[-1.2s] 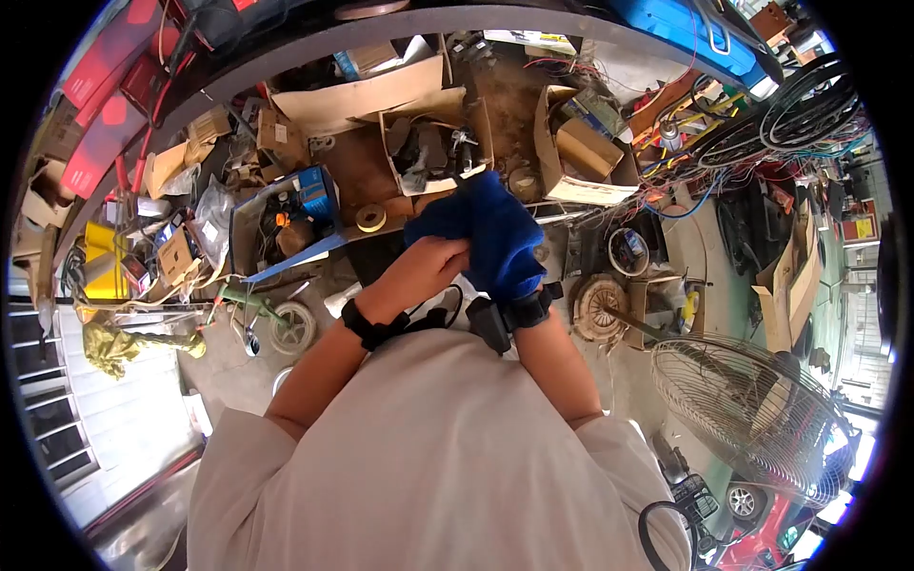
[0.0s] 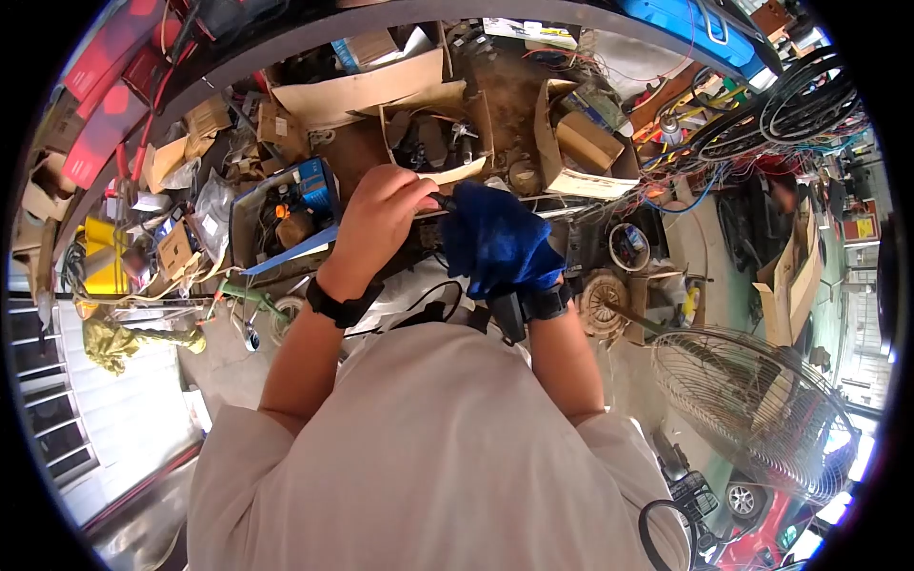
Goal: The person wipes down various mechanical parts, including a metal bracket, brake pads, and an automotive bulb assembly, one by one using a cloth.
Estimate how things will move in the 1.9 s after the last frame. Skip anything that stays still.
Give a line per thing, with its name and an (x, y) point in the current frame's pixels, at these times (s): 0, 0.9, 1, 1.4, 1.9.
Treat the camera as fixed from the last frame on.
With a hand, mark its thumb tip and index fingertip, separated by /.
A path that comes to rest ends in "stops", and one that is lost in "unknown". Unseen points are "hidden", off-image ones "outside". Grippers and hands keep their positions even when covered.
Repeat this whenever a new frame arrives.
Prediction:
blue cloth: (500, 240) (500, 240) (498, 238) (503, 238) (505, 222)
black-handled screwdriver: (444, 201) (387, 181) (385, 174) (386, 171) (463, 192)
left hand: (428, 201)/(430, 189) (341, 176)/(340, 163) (340, 170)/(337, 158) (343, 167)/(338, 158) (459, 220)/(444, 191)
right hand: (453, 236)/(452, 205) (460, 244)/(452, 221) (464, 237)/(456, 216) (471, 234)/(465, 221) (474, 219)/(468, 197)

